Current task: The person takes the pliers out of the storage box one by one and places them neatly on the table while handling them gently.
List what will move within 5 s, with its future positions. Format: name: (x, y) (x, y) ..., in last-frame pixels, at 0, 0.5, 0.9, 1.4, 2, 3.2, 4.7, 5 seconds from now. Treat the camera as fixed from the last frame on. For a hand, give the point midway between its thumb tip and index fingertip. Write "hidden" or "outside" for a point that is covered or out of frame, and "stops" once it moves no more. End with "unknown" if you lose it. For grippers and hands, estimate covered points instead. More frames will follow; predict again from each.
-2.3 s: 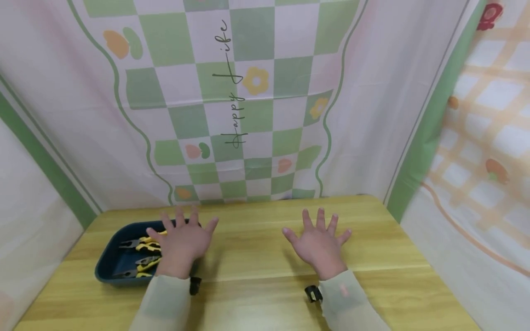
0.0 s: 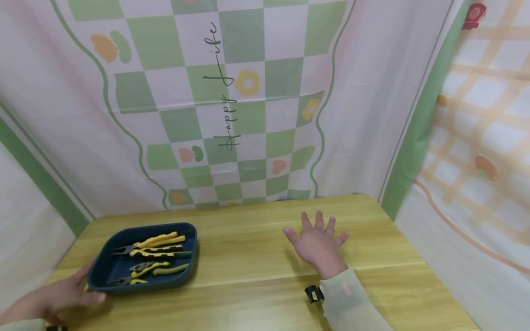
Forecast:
dark blue storage box: (143, 257) (143, 257) (142, 258) (143, 258) (155, 255) (188, 250) (237, 249) (237, 249)
orange-yellow and black combination pliers: (146, 246) (145, 245) (145, 246) (145, 246) (157, 243) (188, 238) (231, 236) (231, 236)
yellow and black needle-nose pliers: (140, 276) (139, 276) (139, 277) (139, 276) (151, 273) (184, 268) (231, 268) (231, 268)
left hand: (112, 273) (113, 266) (114, 265) (115, 265) (128, 261) (162, 256) (211, 256) (212, 256)

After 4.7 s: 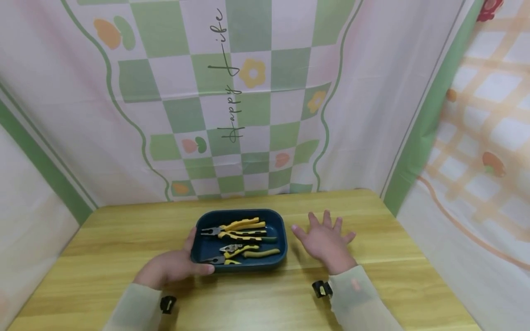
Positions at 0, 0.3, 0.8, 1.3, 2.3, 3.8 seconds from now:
right hand: (312, 218) (311, 219) (312, 208) (305, 198) (257, 210) (254, 231)

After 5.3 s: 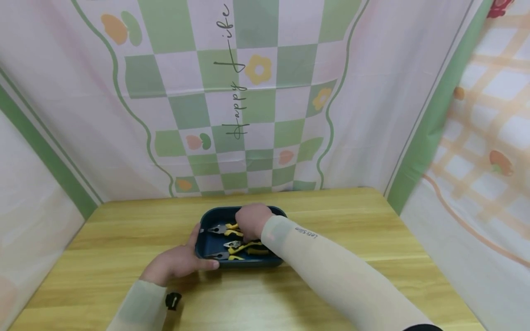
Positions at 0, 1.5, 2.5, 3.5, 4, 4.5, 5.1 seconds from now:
orange-yellow and black combination pliers: (234, 229) (241, 228) (244, 225) (269, 216) (304, 206) (339, 211) (366, 222)
right hand: (258, 236) (271, 234) (276, 229) (298, 221) (330, 218) (364, 228) (389, 241)

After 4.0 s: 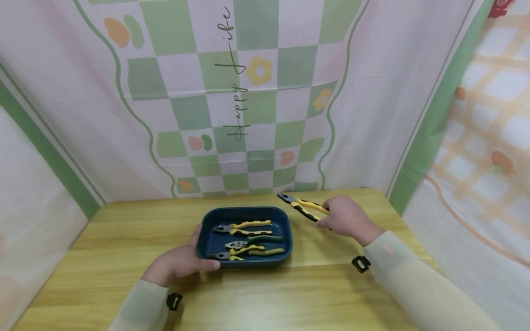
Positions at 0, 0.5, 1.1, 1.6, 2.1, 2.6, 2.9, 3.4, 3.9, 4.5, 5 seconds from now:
orange-yellow and black combination pliers: (305, 207) (340, 212) (368, 223) (369, 229) (369, 229) (372, 231) (372, 231) (380, 234) (390, 235) stops
right hand: (331, 219) (365, 229) (391, 242) (388, 248) (383, 237) (384, 238) (385, 236) (393, 238) (401, 239) stops

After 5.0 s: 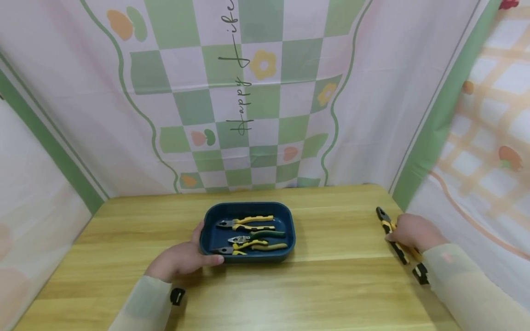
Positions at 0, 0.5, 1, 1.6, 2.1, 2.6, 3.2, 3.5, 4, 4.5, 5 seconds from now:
right hand: (404, 235) (404, 236) (404, 236) (404, 238) (357, 195) (295, 189) (276, 221) (266, 236) (271, 246) (269, 245) (270, 237)

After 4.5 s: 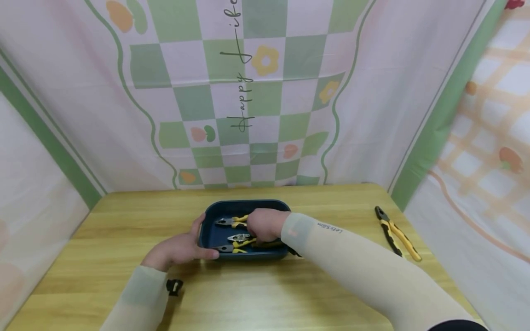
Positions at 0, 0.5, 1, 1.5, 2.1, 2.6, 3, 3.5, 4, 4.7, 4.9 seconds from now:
yellow and black needle-nose pliers: (241, 246) (241, 240) (252, 229) (251, 230) (252, 230) (251, 229) (251, 229) (251, 229) (253, 226) (257, 211) (260, 206)
right hand: (269, 243) (270, 235) (277, 223) (267, 224) (266, 232) (266, 233) (267, 234) (268, 233) (272, 229) (277, 215) (280, 211)

